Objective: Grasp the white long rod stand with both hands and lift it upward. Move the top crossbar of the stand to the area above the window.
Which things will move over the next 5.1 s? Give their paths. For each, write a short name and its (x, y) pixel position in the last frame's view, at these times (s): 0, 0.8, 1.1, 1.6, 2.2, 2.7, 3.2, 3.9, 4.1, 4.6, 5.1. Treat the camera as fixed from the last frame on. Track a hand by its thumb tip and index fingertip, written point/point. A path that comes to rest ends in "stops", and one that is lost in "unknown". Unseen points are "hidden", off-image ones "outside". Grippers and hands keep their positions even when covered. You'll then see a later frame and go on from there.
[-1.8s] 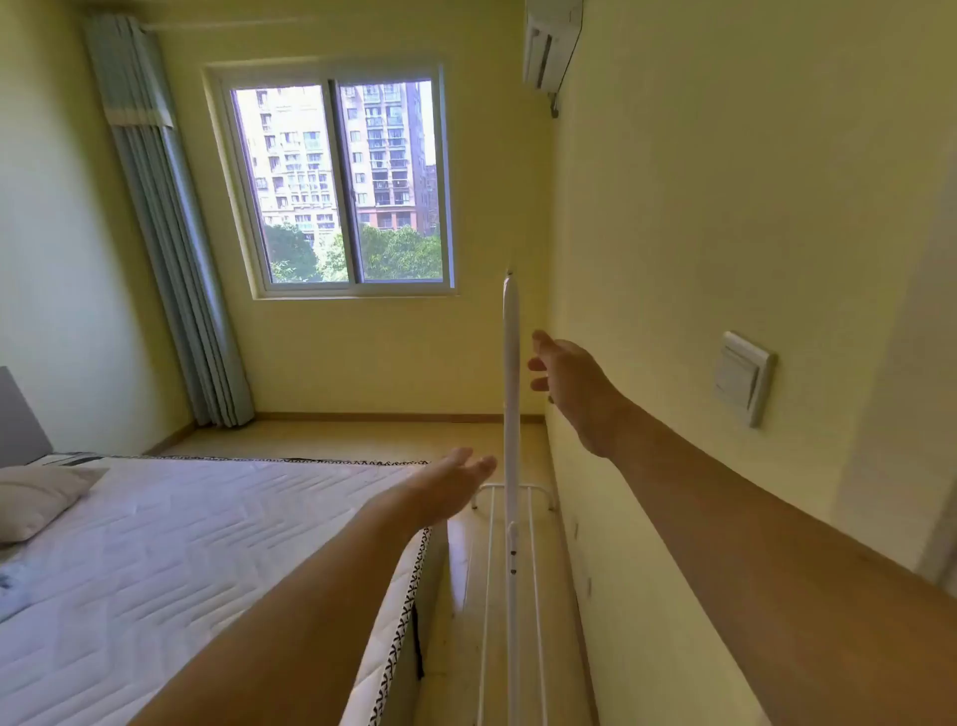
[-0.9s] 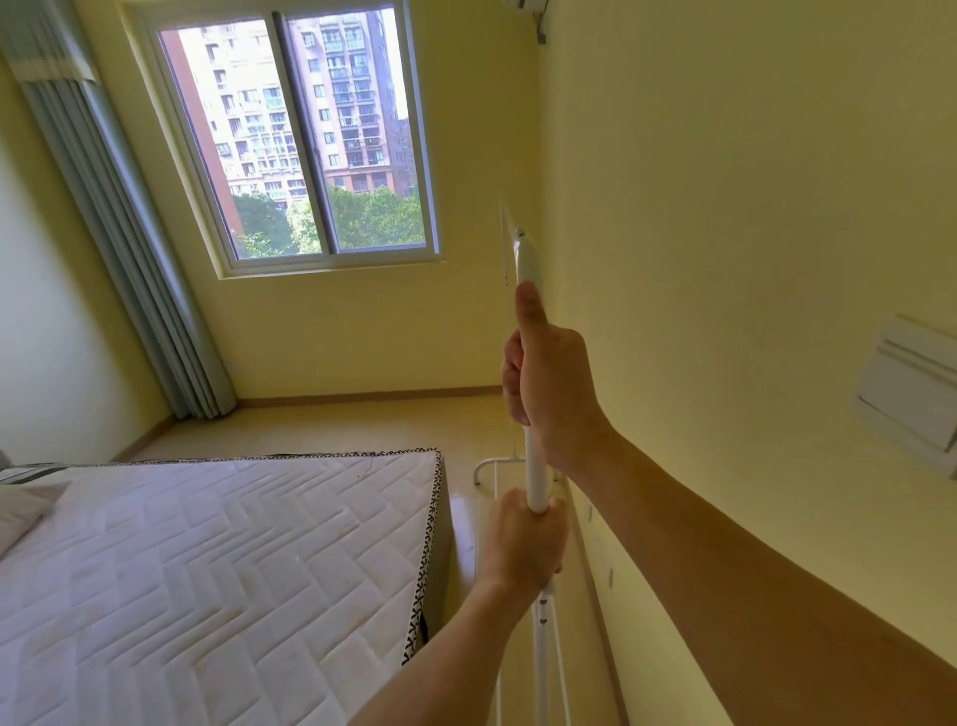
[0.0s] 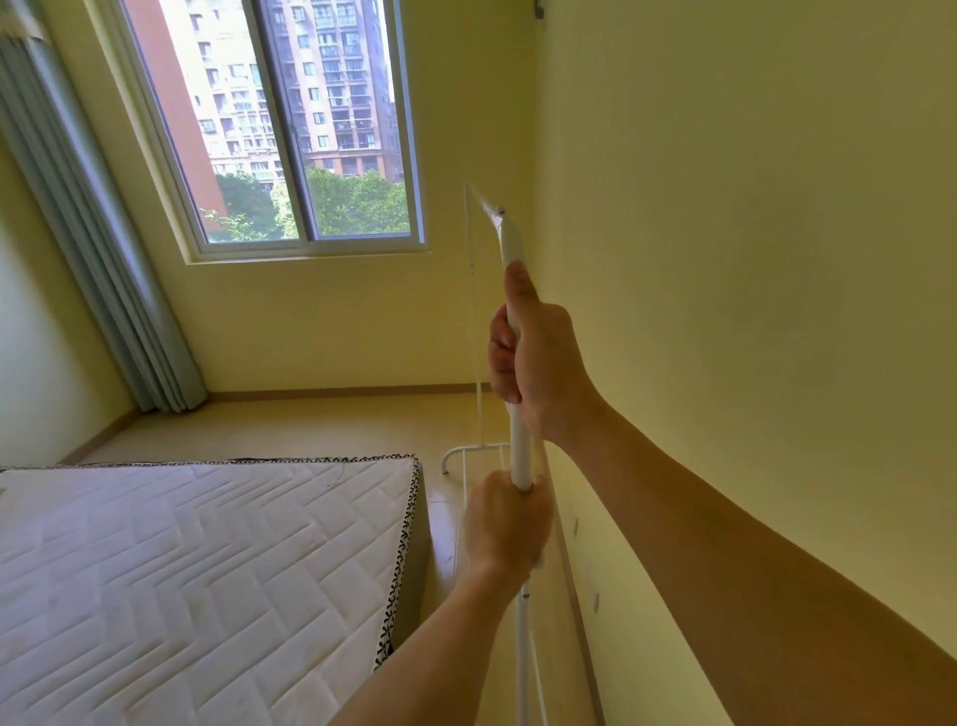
white metal clothes rack: (520, 454) (535, 379) (530, 361) (511, 336) (513, 310) (517, 292) (505, 279) (489, 261) (486, 257) (467, 250) (454, 244)
left hand: (532, 483)/(541, 511) (558, 410)/(552, 419) (544, 386)/(539, 396) (525, 357)/(521, 361) (523, 331)/(529, 333) (524, 309)/(532, 312) (511, 297)/(514, 297) (492, 276)/(496, 277) (489, 270)/(492, 273) (469, 263)/(473, 265) (456, 255)/(461, 257)
right hand: (509, 266)/(523, 335) (530, 230)/(539, 278) (524, 226)/(538, 265) (506, 218)/(509, 254) (508, 208)/(512, 240) (513, 201)/(516, 229) (501, 197)/(503, 222) (485, 192)/(488, 213) (481, 191)/(484, 210) (460, 190)/(465, 206) (446, 189)/(453, 204)

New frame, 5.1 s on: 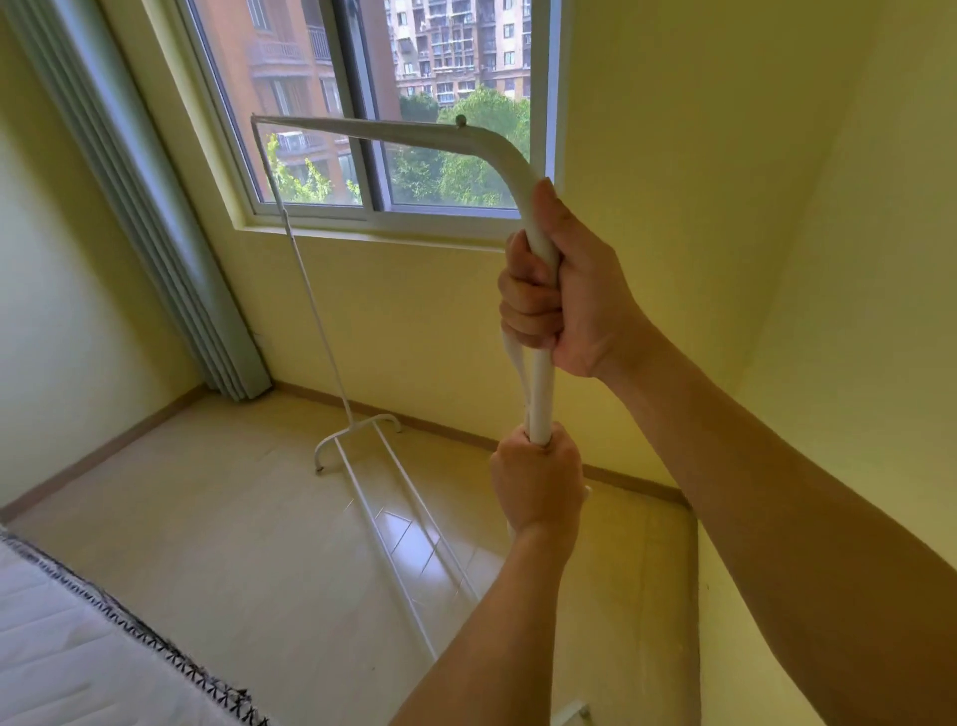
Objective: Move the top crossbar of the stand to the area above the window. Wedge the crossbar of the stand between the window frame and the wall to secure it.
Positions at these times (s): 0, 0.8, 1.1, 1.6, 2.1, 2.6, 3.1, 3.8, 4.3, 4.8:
white metal clothes rack: (540, 416) (566, 296) (575, 272) (602, 242) (617, 225) (619, 207) (619, 197) (609, 196) (570, 198) (520, 200)
left hand: (550, 429)/(560, 456) (567, 326)/(572, 339) (576, 302)/(584, 313) (600, 268)/(603, 278) (614, 251)/(620, 257) (617, 233)/(623, 237) (616, 222)/(621, 225) (598, 222)/(605, 222) (561, 220)/(566, 225) (511, 225)/(519, 225)
right hand: (535, 188)/(546, 276) (562, 145)/(573, 193) (576, 132)/(582, 180) (604, 121)/(609, 162) (620, 117)/(625, 154) (619, 114)/(623, 145) (617, 114)/(622, 138) (601, 129)/(612, 149) (555, 134)/(570, 152) (501, 139)/(517, 154)

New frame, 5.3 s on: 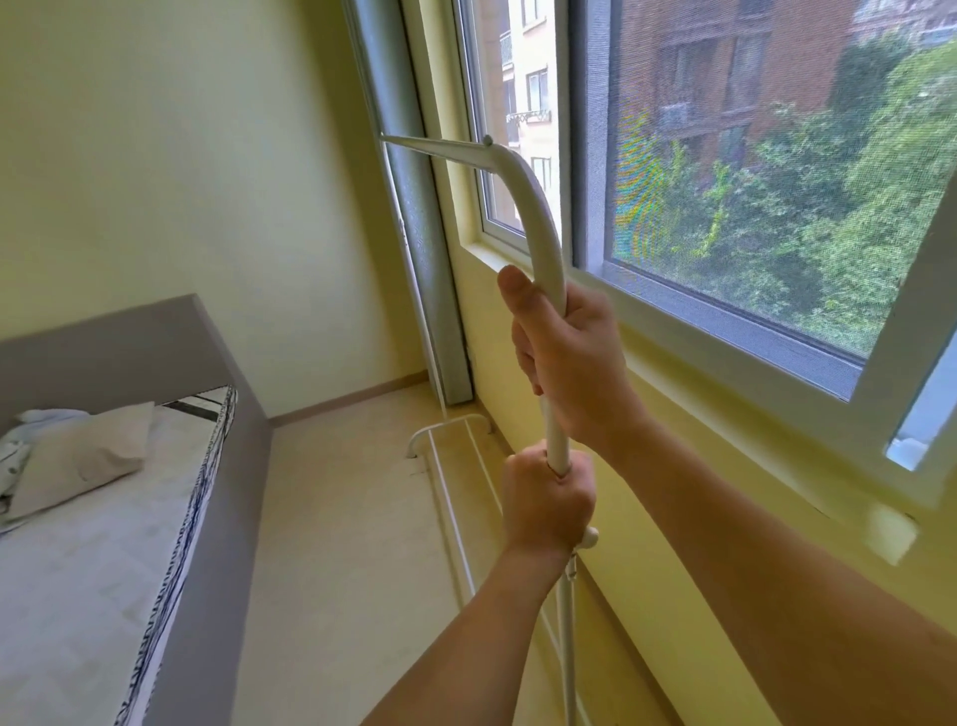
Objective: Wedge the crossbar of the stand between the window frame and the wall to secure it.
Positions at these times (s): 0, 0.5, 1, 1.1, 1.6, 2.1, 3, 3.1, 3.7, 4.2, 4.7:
white metal clothes rack: (556, 448) (557, 391) (554, 343) (548, 339) (516, 315) (482, 300) (457, 271) stops
left hand: (562, 468)/(560, 491) (560, 411)/(585, 422) (557, 359)/(562, 374) (553, 348)/(557, 366) (519, 333)/(518, 343) (487, 316)/(482, 327) (460, 287)/(458, 292) (458, 284)/(457, 288) (453, 280)/(454, 281) (453, 279)/(456, 281) (459, 278)/(465, 287)
right hand: (506, 271)/(545, 329) (513, 236)/(545, 286) (518, 213)/(545, 245) (513, 210)/(536, 245) (481, 202)/(498, 234) (446, 198)/(464, 229) (427, 182)/(440, 210) stops

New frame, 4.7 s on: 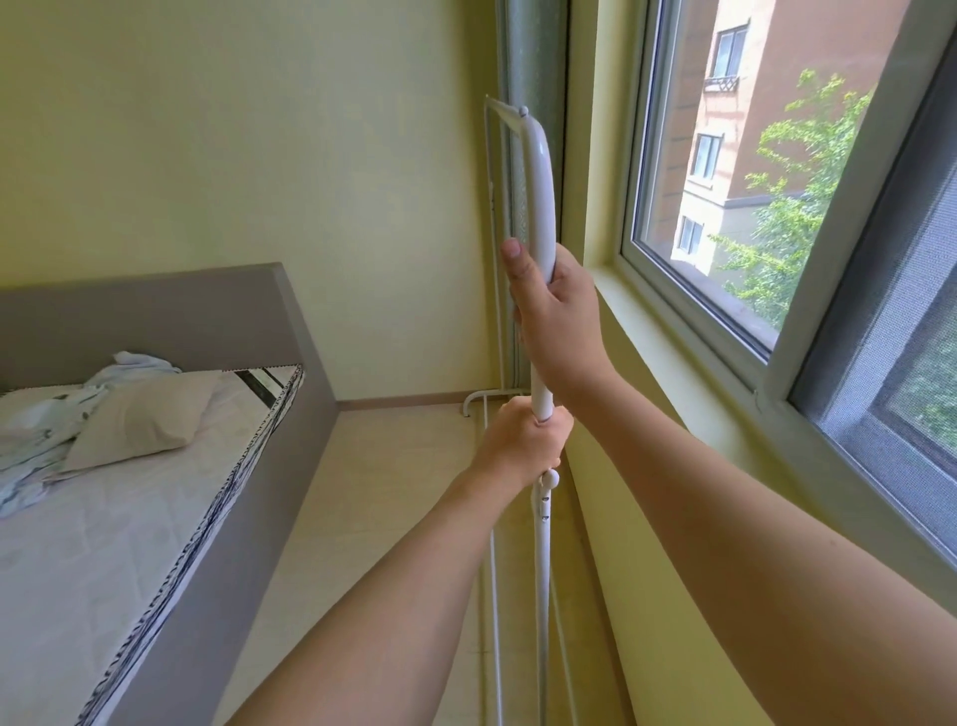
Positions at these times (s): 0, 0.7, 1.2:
white metal clothes rack: (543, 404) (543, 431) (545, 434)
left hand: (547, 429)/(554, 450) (568, 464)/(537, 475) (518, 423)/(510, 401)
right hand: (501, 239)/(525, 296) (544, 277)/(538, 292) (588, 331)/(571, 357)

